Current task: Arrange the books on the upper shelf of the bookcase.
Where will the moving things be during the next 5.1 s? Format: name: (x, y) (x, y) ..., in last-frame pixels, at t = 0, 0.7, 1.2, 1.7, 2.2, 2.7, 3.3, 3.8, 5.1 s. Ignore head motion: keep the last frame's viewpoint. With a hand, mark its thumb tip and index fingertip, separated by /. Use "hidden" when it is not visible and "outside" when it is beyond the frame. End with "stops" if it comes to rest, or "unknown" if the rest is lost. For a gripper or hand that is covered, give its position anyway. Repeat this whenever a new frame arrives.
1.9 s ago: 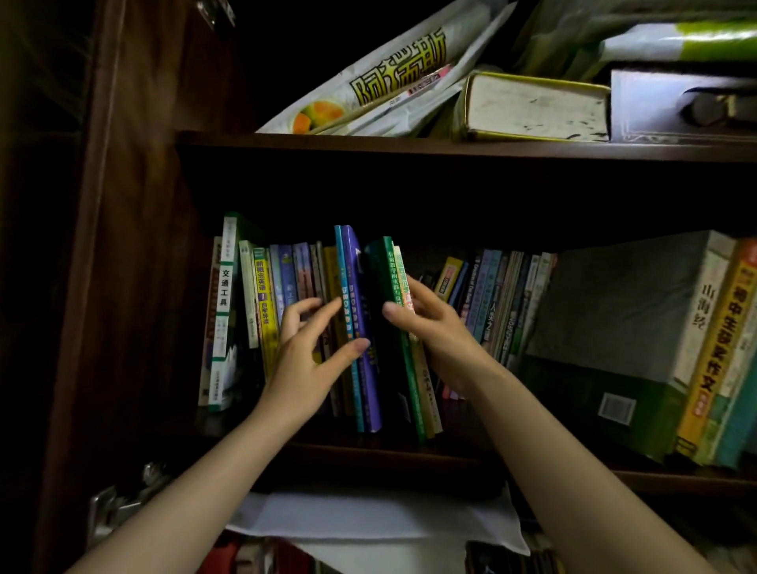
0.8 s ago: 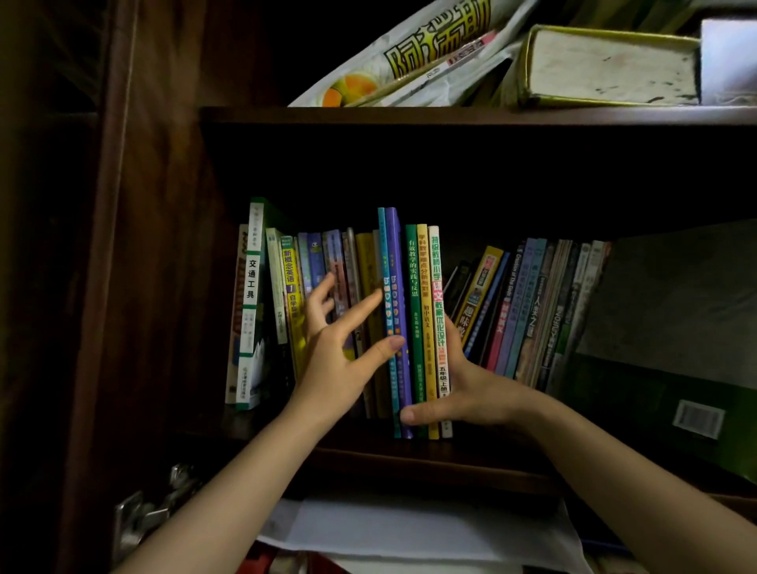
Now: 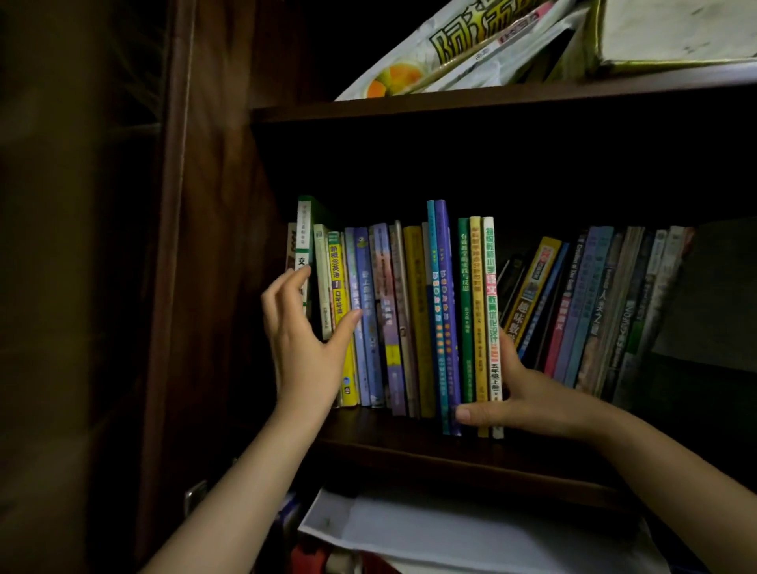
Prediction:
green and white transport book: (304, 278) (302, 304) (306, 300) (298, 294) (176, 314) hidden hidden outside outside
bunch of grey-green, orange and teal books: (710, 331) (710, 331) (710, 331) (710, 331) (710, 331) (710, 331) (710, 331) (710, 331) outside
left hand: (357, 308)/(310, 265) (312, 331)/(289, 281) (317, 333)/(290, 283) (295, 340)/(285, 301) (183, 382)/(185, 321) (450, 421)/(403, 291) outside/(754, 305) (733, 354)/(673, 298) outside
right hand: (457, 409)/(479, 307) (458, 407)/(479, 303) (460, 411)/(482, 305) (462, 411)/(480, 305) (481, 334)/(512, 250) (520, 371)/(554, 240) outside outside outside

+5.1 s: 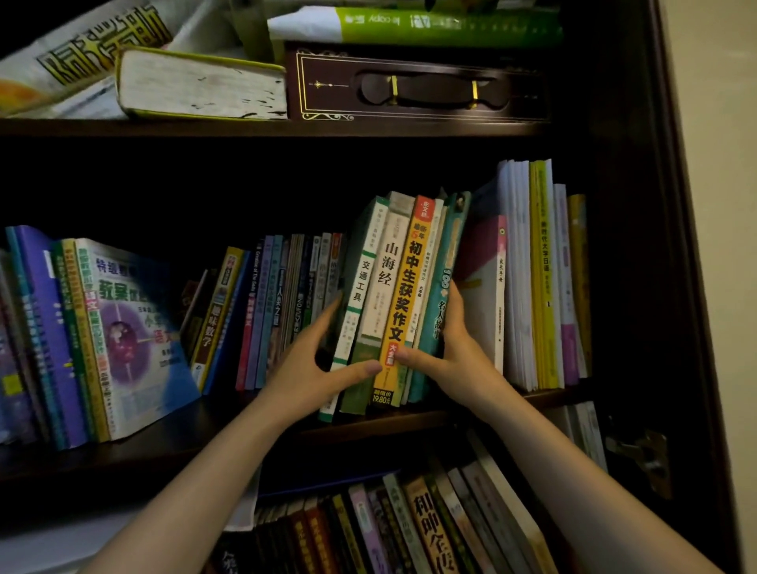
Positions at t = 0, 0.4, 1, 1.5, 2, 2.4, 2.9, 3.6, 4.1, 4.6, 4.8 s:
green and white transport book: (352, 308) (330, 302) (369, 302) (370, 303) (373, 304) (374, 302) (334, 321) stops
pink and white book: (485, 296) (485, 296) (485, 296) (485, 296) (498, 303) (511, 307) (351, 252) (83, 318) (48, 347) (82, 345) (76, 345)
bunch of green, yellow and white books: (95, 340) (95, 340) (95, 340) (95, 340) (95, 340) (95, 340) (95, 340) (95, 340) (95, 341) (113, 340) (107, 340)
pair of teal and purple books: (45, 337) (45, 337) (45, 337) (45, 337) (45, 337) (45, 337) (45, 337) (45, 337) (32, 340) (14, 340) (10, 342)
bunch of grey-green, orange and teal books: (405, 302) (382, 297) (419, 297) (419, 299) (423, 299) (422, 299) (326, 371) stops
left hand: (390, 361)/(346, 286) (387, 368)/(368, 297) (407, 361)/(363, 280) (408, 363)/(369, 286) (406, 359)/(367, 288) (407, 360)/(367, 282) (348, 346)/(328, 288) (73, 353)/(56, 302) (73, 372)/(21, 296) (57, 377)/(10, 296) (57, 381)/(2, 308)
right hand: (391, 349)/(439, 267) (393, 351)/(414, 253) (423, 357)/(447, 275) (486, 332)/(509, 295) (490, 354)/(512, 324) (513, 354)/(545, 303) (440, 330)/(481, 256) (156, 347)/(163, 319) (72, 425)/(142, 357) (106, 420)/(142, 350) (95, 425)/(147, 338)

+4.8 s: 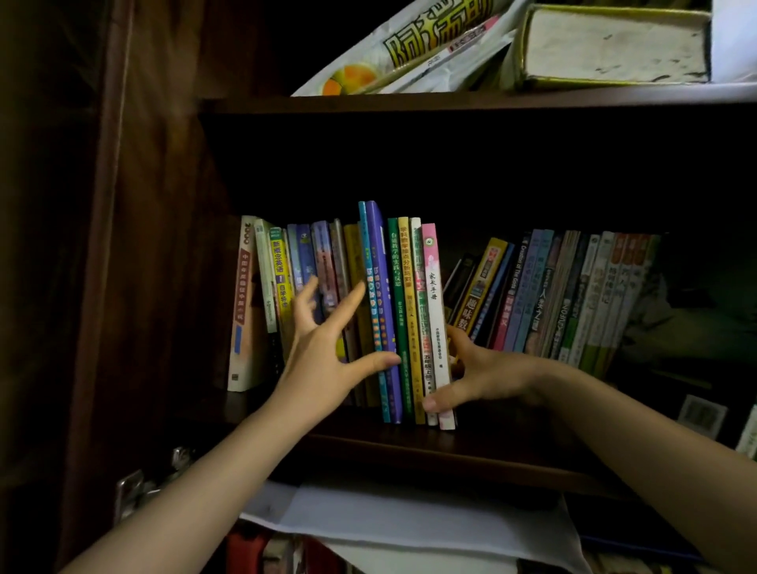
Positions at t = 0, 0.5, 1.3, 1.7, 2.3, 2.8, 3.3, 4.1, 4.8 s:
pink and white book: (439, 325) (410, 318) (423, 312) (438, 317) (429, 320) stops
thin blue workbook: (493, 292) (493, 292) (493, 292) (493, 292) (493, 292) (493, 292) (487, 307) (516, 304) (474, 289)
bunch of green, yellow and white books: (413, 320) (398, 321) (398, 319) (399, 318) (397, 325) stops
pair of teal and purple books: (381, 311) (365, 309) (372, 309) (372, 352) stops
left hand: (401, 356)/(368, 277) (379, 343)/(360, 275) (401, 338)/(378, 261) (434, 313)/(414, 233) (440, 261)/(433, 233) (441, 255)/(432, 215) (445, 260)/(423, 215) (447, 259)/(425, 217) (430, 254)/(421, 204)
right hand: (426, 407)/(426, 322) (389, 402)/(395, 305) (394, 414)/(411, 306) (404, 417)/(422, 312) (473, 310)/(481, 305) (500, 274)/(528, 231) (496, 274)/(514, 239) (518, 271)/(559, 214) (469, 281)/(478, 222)

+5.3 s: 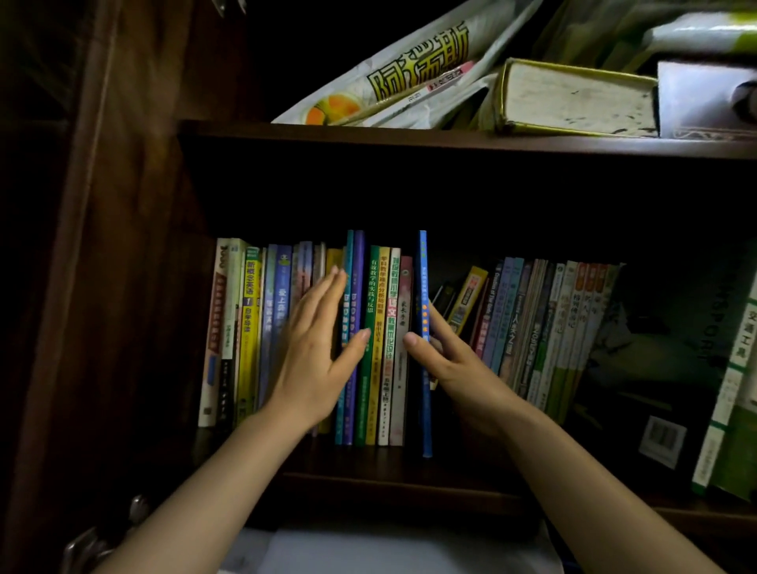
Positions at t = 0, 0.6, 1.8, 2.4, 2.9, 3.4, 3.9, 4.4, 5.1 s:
pink and white book: (402, 352) (402, 352) (402, 352) (402, 352) (402, 352) (402, 352) (402, 352) (402, 352) (445, 353)
thin blue workbook: (425, 343) (421, 344) (496, 350) (533, 352) (662, 272) (429, 301) (402, 326) (400, 350) (392, 341)
bunch of green, yellow and white books: (378, 346) (378, 346) (424, 349) stops
pair of teal and purple books: (350, 337) (350, 337) (401, 340) (414, 340) (414, 340) (414, 340) (414, 340) (414, 340) (403, 340)
left hand: (373, 327)/(346, 266) (361, 349)/(341, 300) (403, 363)/(386, 335) (405, 316)/(392, 279) (391, 285)/(383, 247) (357, 326)/(354, 283) (396, 310)/(403, 301) (406, 321)/(401, 287) (405, 363)/(388, 298)
right hand: (402, 342)/(414, 290) (390, 362)/(418, 296) (467, 357)/(475, 305) (525, 365)/(523, 317) (645, 325)/(645, 267) (449, 336)/(455, 272) (402, 365)/(415, 301) (403, 383)/(424, 304) (406, 380)/(439, 296)

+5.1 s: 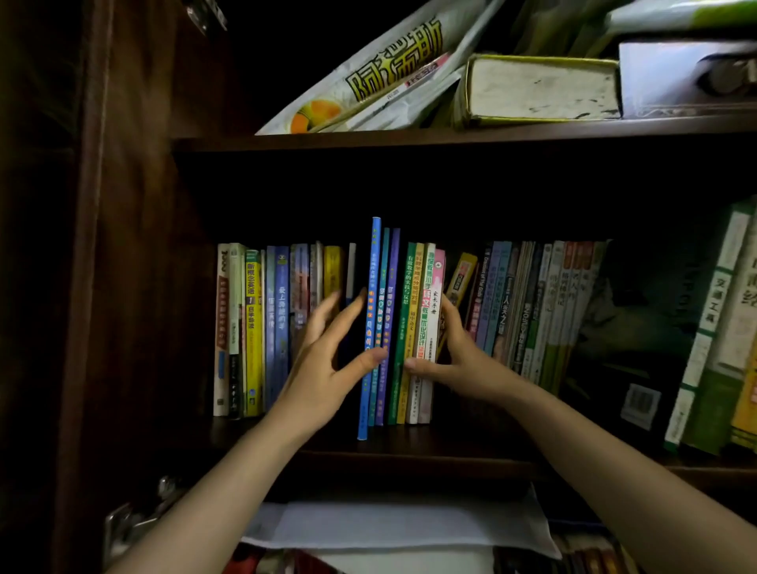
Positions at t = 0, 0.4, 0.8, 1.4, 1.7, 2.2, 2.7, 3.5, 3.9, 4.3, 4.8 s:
pink and white book: (432, 336) (415, 335) stops
thin blue workbook: (369, 328) (355, 325) (369, 368) stops
bunch of green, yellow and white books: (412, 334) (395, 332) (404, 333) stops
pair of teal and purple books: (386, 327) (366, 326) (370, 366) stops
yellow and brown math book: (459, 284) (459, 284) (459, 284) (459, 284) (459, 284) (438, 325) (451, 330) (460, 320) stops
left hand: (389, 347)/(371, 289) (376, 347)/(336, 277) (430, 276)/(410, 210) (426, 274)/(418, 251) (425, 273)/(418, 250) (423, 274)/(418, 251) (419, 273)/(413, 250) (424, 293)/(415, 238) (426, 325)/(403, 247) (422, 320)/(399, 250) (419, 320)/(397, 252)
right hand: (395, 363)/(426, 284) (395, 374)/(412, 276) (392, 377)/(413, 284) (426, 321)/(427, 285) (483, 289)/(509, 250) (416, 316)/(437, 257) (445, 323)/(452, 254) (446, 303)/(455, 261) (421, 301)/(413, 292) (420, 301)/(403, 296) (435, 330)/(451, 263)

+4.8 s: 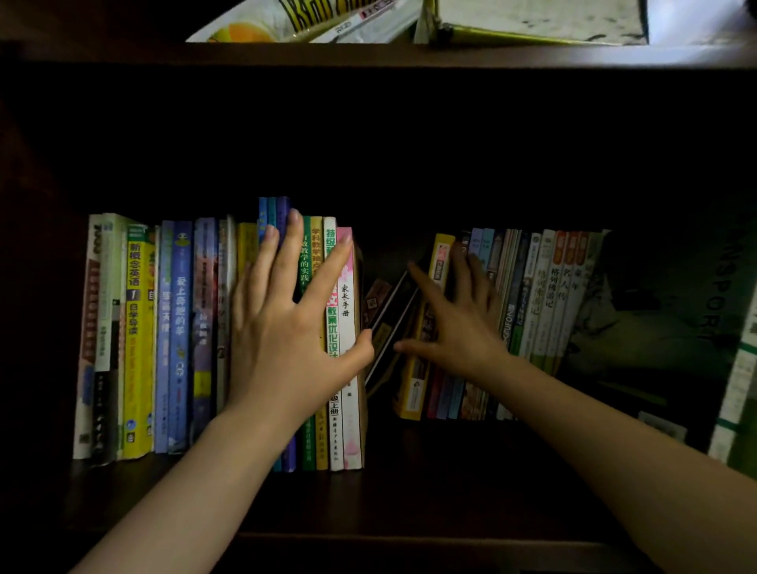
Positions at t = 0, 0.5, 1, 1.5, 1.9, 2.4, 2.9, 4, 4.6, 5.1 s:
green and white transport book: (710, 337) (710, 337) (710, 337) (710, 337) (710, 337) (700, 337) (590, 326) (580, 343) (577, 338) (577, 335)
bunch of grey-green, orange and teal books: outside outside outside outside outside outside (684, 328) (673, 341) stops
left hand: (367, 325)/(339, 232) (363, 326)/(336, 234) (371, 323)/(350, 239) (421, 342)/(416, 282) outside/(710, 285) outside/(738, 274) outside/(642, 277) outside/(733, 149) outside/(729, 151) outside/(729, 148)
right hand: (396, 337)/(417, 253) (410, 344)/(417, 255) (464, 391)/(460, 312) (577, 406)/(560, 325) outside outside outside outside outside outside

